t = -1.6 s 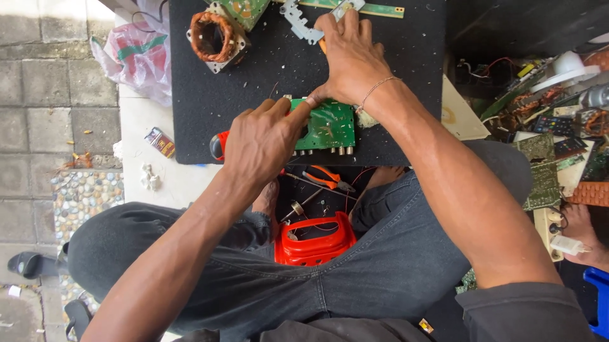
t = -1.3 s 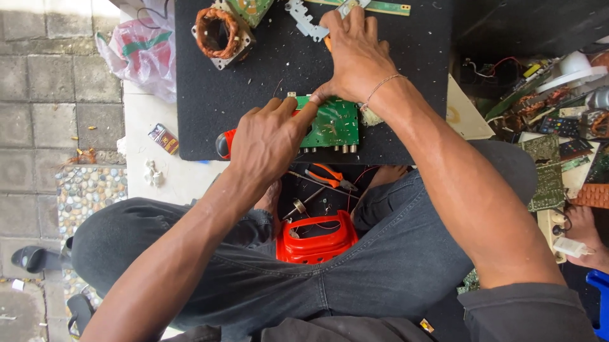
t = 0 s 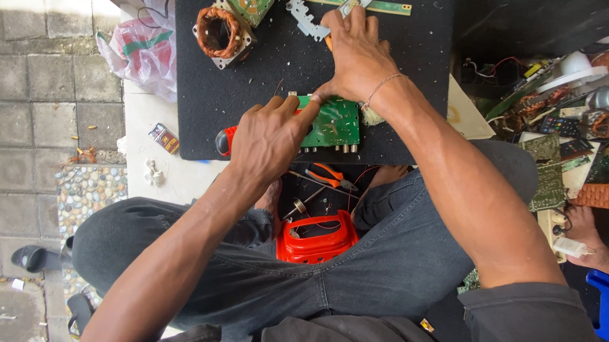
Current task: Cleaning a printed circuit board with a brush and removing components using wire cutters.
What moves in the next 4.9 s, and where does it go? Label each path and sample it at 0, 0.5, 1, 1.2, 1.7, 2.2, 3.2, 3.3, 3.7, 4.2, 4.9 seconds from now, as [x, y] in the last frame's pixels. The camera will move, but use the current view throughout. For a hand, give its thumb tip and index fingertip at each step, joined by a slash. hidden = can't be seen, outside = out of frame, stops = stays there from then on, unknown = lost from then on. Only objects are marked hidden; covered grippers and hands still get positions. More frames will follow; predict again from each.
red utility knife: [231, 138] [229, 135] [226, 133] [226, 137] [226, 137] [224, 135] [215, 132] [217, 132] [220, 130] [224, 129] [205, 148]
orange-handled paintbrush: [352, 81] [352, 81] [352, 81] [352, 81] [352, 81] [352, 81] [355, 58] [356, 62] [325, 75] [342, 32] [370, 48]
left hand: [299, 116]/[311, 97] [309, 110]/[316, 94] [310, 114]/[317, 96] [308, 118]/[300, 115] [309, 116]/[302, 114] [307, 118]/[301, 112] [268, 106]/[237, 107] [267, 107]/[237, 104] [267, 113]/[239, 105] [275, 114]/[248, 109] [283, 104]/[262, 104]
right hand: [315, 96]/[322, 29] [316, 97]/[320, 29] [315, 99]/[323, 31] [313, 101]/[322, 29] [313, 95]/[319, 28] [310, 99]/[319, 28] [347, 69]/[340, 51] [341, 78]/[327, 44] [317, 98]/[311, 89] [323, 45]/[322, 37] [348, 56]/[362, 24]

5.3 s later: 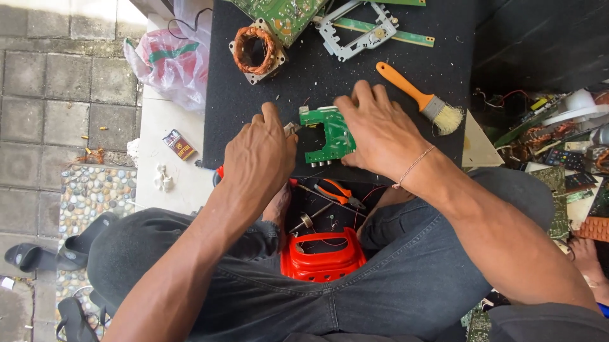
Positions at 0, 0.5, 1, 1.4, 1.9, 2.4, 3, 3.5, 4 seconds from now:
small green notched circuit board: [336, 134] [346, 120] [350, 138] stops
red utility knife: [226, 171] [221, 153] [250, 149] [252, 147] [252, 150] stops
left hand: [294, 142]/[273, 127] [299, 131]/[287, 121] [328, 129]/[320, 127] [330, 128]/[319, 126] [330, 130]/[320, 130] [333, 134]/[325, 130] [331, 132]/[323, 131] [328, 128]/[317, 134] [324, 128]/[321, 132]
right hand: [347, 162]/[343, 109] [354, 138]/[343, 81] [336, 123]/[353, 99] [334, 127]/[355, 100] [336, 125]/[355, 100] [336, 124]/[355, 100] [336, 123]/[354, 98] [335, 122]/[354, 99] [338, 124]/[355, 103]

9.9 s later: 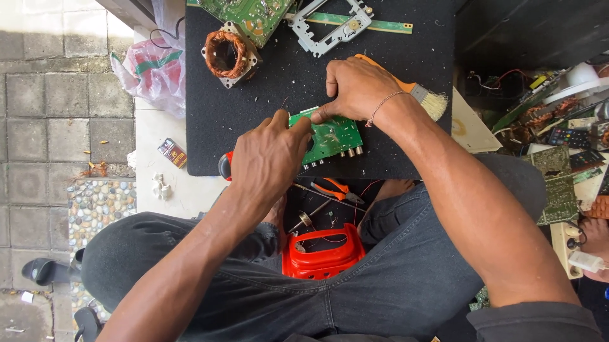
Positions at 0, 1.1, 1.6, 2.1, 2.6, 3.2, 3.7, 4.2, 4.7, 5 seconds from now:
left hand: [309, 135]/[299, 131] [303, 136]/[305, 124] [297, 137]/[303, 125] [300, 134]/[302, 129] [302, 138]/[298, 144] [307, 138]/[304, 132] [298, 138]/[303, 128] [307, 138]/[307, 125] [300, 142]/[301, 138] [305, 138]/[301, 139]

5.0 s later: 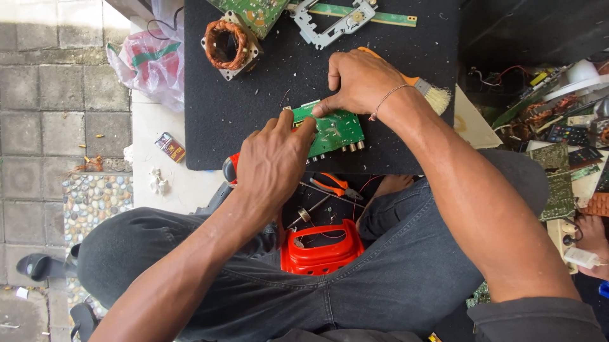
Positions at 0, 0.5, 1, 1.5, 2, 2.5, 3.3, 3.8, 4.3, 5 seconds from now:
left hand: [306, 133]/[302, 133] [298, 134]/[307, 119] [298, 136]/[303, 132] [298, 133]/[306, 123] [295, 137]/[303, 130] [298, 135]/[303, 126] [300, 134]/[309, 116] [300, 136]/[303, 128] [296, 139]/[303, 126] [305, 132]/[307, 122]

